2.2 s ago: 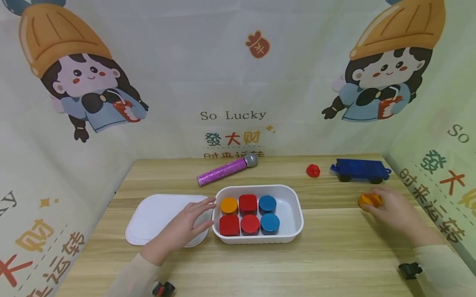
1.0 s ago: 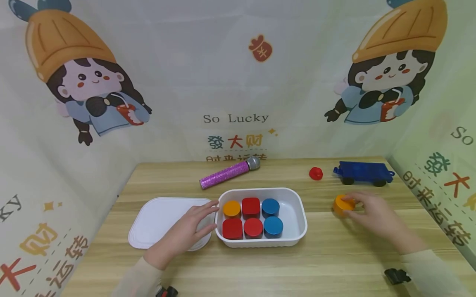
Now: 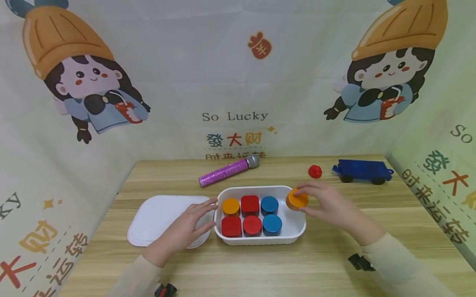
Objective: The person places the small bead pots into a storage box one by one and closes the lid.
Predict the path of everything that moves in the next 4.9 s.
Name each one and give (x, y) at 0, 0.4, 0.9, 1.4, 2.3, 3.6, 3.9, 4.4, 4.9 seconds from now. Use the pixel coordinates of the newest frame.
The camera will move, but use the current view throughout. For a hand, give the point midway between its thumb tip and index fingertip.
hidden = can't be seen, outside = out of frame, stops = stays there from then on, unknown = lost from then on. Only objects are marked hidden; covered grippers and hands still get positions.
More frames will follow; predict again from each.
round bead pot with orange lid: (297, 200) (289, 208) (287, 214) stops
white storage box lid: (170, 220) (170, 220) (170, 220) (170, 220) (170, 220) (170, 220) (170, 220) (167, 215) (168, 203)
right hand: (287, 199) (279, 207) (276, 212) (278, 212) (292, 209) stops

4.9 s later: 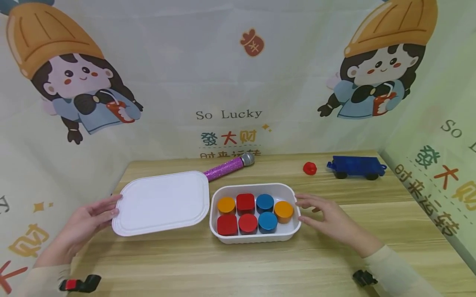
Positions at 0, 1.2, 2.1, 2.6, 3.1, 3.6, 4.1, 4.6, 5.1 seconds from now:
white storage box lid: (162, 203) (232, 205) (244, 208) (247, 207) (252, 198) (255, 196) (255, 208) stops
left hand: (126, 199) (188, 198) (196, 198) (196, 196) (199, 196) (205, 198) (208, 197) stops
right hand: (285, 207) (285, 207) (283, 202) (286, 200) (293, 193) (294, 186) (288, 196) stops

